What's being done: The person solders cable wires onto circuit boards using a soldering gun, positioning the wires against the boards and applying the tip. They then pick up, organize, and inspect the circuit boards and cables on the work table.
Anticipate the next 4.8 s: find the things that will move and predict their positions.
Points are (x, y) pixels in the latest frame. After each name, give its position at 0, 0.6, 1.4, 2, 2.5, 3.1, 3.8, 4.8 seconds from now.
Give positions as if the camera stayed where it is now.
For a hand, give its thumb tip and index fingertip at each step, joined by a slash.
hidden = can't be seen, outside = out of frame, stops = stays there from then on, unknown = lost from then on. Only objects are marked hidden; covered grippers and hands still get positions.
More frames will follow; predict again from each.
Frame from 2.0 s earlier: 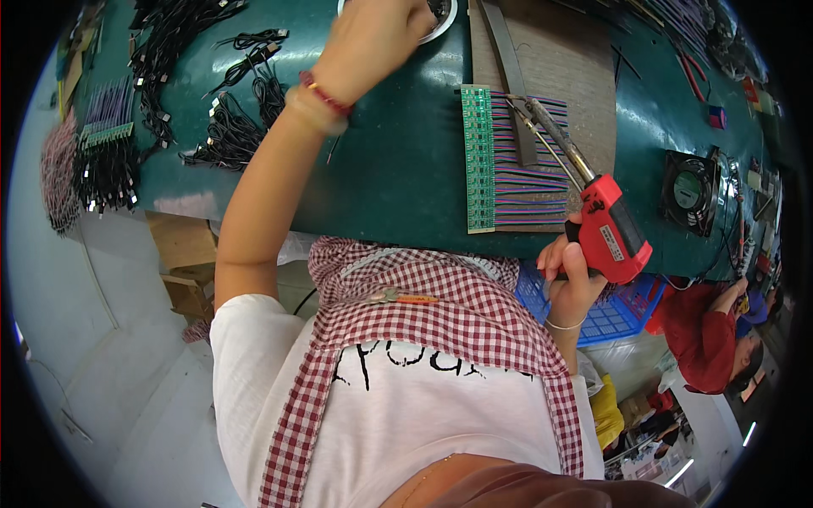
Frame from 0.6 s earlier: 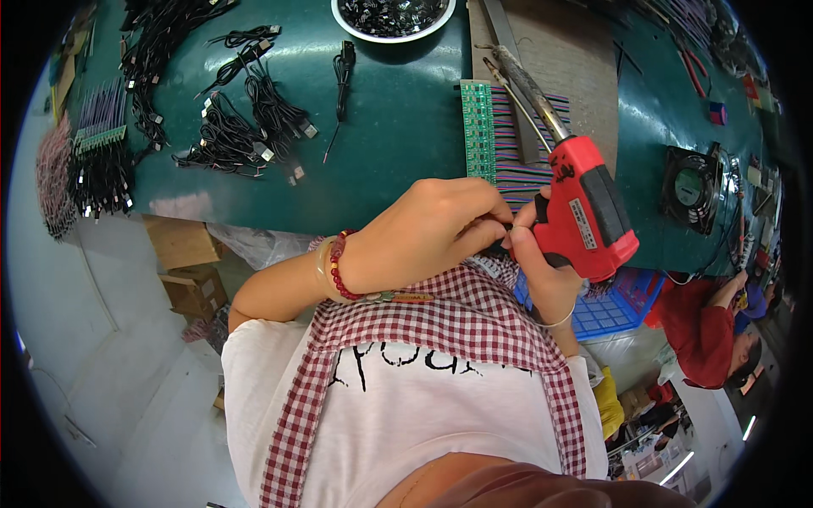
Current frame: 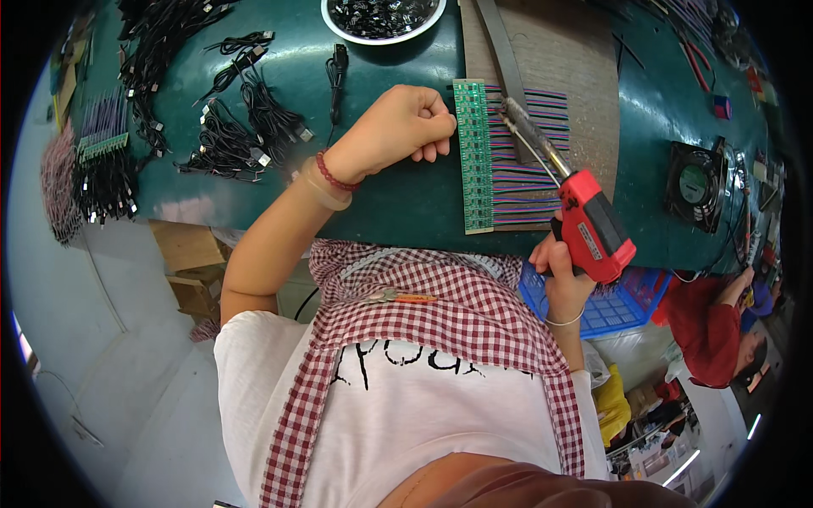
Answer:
red and black soldering gun: (589, 218) (572, 227) (572, 234) (630, 252) (712, 301) (719, 326) (634, 202) (598, 218)
left hand: (456, 122)/(444, 133) (455, 120)/(443, 133) (457, 123)/(446, 132) (463, 121)/(451, 131) (383, 22)/(374, 21) outside (489, 169)/(489, 161) (453, 136)/(448, 141)
right hand: (552, 240)/(559, 210) (536, 253)/(544, 222) (536, 258)/(544, 229) (601, 275)/(600, 235) (705, 289)/(707, 279) (716, 311)/(717, 294) (569, 225)/(597, 182) (555, 242)/(567, 208)

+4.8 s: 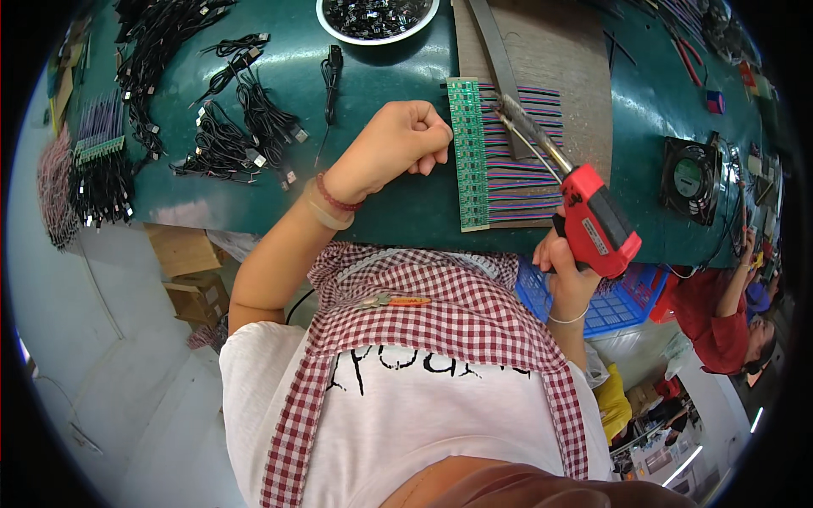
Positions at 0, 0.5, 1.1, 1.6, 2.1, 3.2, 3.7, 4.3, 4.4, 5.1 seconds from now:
red and black soldering gun: (593, 213) (568, 234) (563, 242) (565, 242) (582, 242) (630, 229) (588, 182) (590, 203) (596, 218) (576, 242)
left hand: (447, 135)/(442, 140) (447, 134)/(441, 140) (448, 132)/(441, 141) (451, 132)/(442, 141) (452, 131)/(443, 140) (396, 27)/(389, 27) (505, 229)/(505, 215) (449, 153)/(440, 162) (446, 145)/(437, 153) (450, 142)/(439, 151)
right hand: (551, 238)/(562, 205) (532, 257)/(538, 230) (528, 262)/(529, 252) (525, 264)/(531, 239) (540, 260)/(550, 227) (584, 246)/(591, 206) (522, 223)/(551, 171) (536, 227)/(549, 191) (552, 244)/(560, 209) (541, 267)/(546, 232)

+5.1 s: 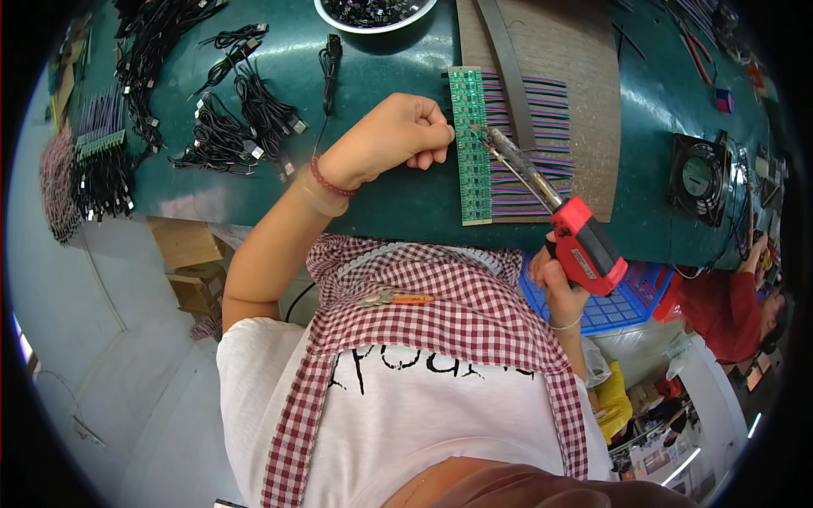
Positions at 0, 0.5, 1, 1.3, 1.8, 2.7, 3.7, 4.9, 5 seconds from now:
red and black soldering gun: (582, 239) (573, 239) (576, 243) (573, 247) (585, 248) (630, 241) (584, 207) (573, 253) (573, 252)
right hand: (545, 263)/(551, 228) (534, 264)/(541, 234) (536, 265)/(544, 233) (532, 268)/(538, 240) (544, 268)/(553, 231) (588, 255)/(593, 219) (509, 239)/(536, 189) (530, 273)/(537, 259) (529, 273)/(536, 258)

